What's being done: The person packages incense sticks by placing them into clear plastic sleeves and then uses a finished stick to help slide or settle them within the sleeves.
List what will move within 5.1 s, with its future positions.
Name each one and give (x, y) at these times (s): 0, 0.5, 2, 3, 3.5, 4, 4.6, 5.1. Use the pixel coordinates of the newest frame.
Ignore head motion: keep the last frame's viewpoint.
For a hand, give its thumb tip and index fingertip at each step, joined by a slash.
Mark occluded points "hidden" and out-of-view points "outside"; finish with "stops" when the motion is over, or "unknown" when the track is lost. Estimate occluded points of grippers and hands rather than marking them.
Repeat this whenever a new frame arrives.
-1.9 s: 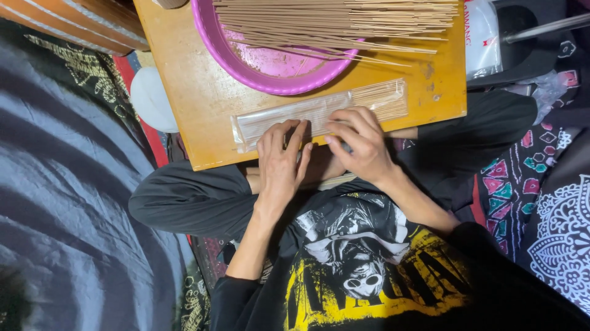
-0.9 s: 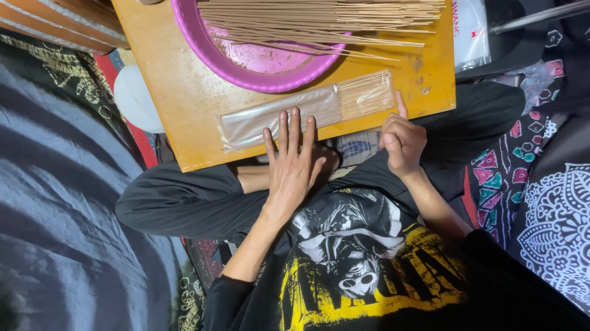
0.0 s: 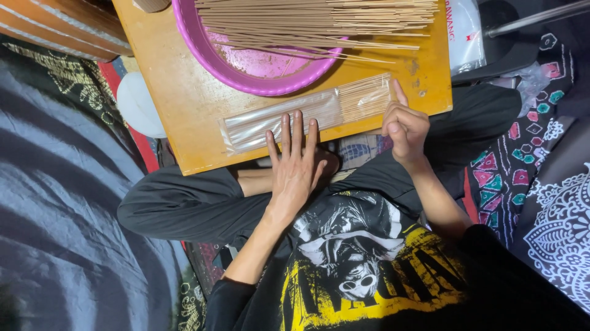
left hand: (325, 159)/(315, 118) (326, 158)/(316, 118) (298, 141)/(283, 112) (309, 144)/(284, 111) (312, 149)/(285, 111) (311, 149)/(283, 110) (312, 150)/(283, 111) (317, 146)/(287, 107)
right hand: (384, 122)/(381, 140) (381, 113)/(379, 129) (295, 135)/(296, 119) (289, 139)/(304, 140) (365, 107)/(366, 119) (359, 126)/(361, 133) (338, 127)/(347, 132) (336, 112)/(343, 109)

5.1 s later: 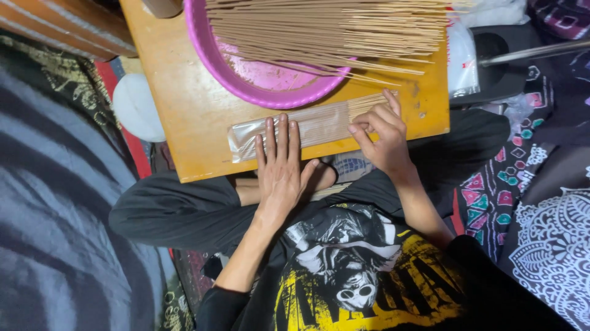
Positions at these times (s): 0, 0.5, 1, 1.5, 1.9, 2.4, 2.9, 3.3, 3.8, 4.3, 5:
single incense stick: hidden hidden hidden hidden (292, 32) (272, 53) (310, 67) (330, 0) (326, 28) (340, 27) outside
left hand: (323, 161)/(296, 122) (324, 160)/(299, 120) (323, 148)/(298, 117) (318, 127)/(297, 97) (333, 117)/(319, 86) (331, 70)/(326, 69) (221, 36)/(222, 39) (296, 54)/(284, 43) (348, 67)/(336, 68) outside (328, 110)/(327, 100)
right hand: (346, 129)/(352, 127) (382, 108)/(373, 131) (365, 93)/(364, 88) (354, 59)/(353, 61) (356, 60)/(353, 57) (338, 83)/(334, 78) (360, 87)/(358, 83) (363, 87)/(360, 78) (354, 108)/(351, 98) (358, 114)/(356, 107) (344, 64)/(342, 51)

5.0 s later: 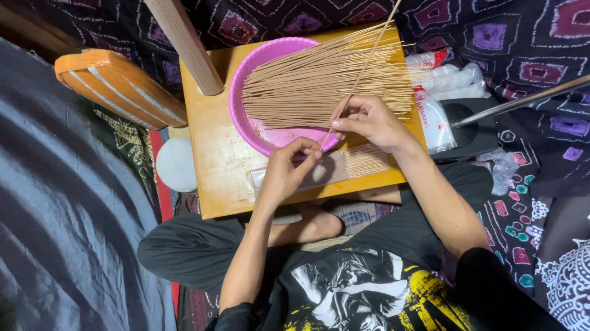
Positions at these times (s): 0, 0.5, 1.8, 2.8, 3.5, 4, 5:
single incense stick: (360, 78) (359, 107) (366, 118) (398, 120) (382, 121) (368, 107) (341, 97)
left hand: (323, 157)/(322, 151) (304, 155)/(302, 149) (307, 136)/(308, 136) (327, 144)/(327, 144) (316, 158)/(317, 158) (328, 171)/(334, 169) (344, 106)/(353, 104)
right hand: (333, 127)/(331, 119) (397, 80)/(396, 71) (364, 129)/(362, 101) (341, 143)/(337, 128) (414, 102)/(413, 94) (349, 129)/(347, 124) (352, 155)/(349, 152)

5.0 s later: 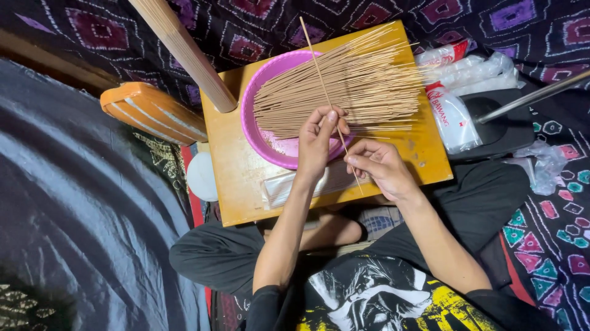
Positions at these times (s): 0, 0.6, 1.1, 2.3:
single incense stick: (331, 105) (323, 118) (328, 108) (323, 106)
left hand: (333, 114)/(342, 110) (310, 85)/(318, 82) (341, 125)/(336, 124) (345, 142)/(345, 141)

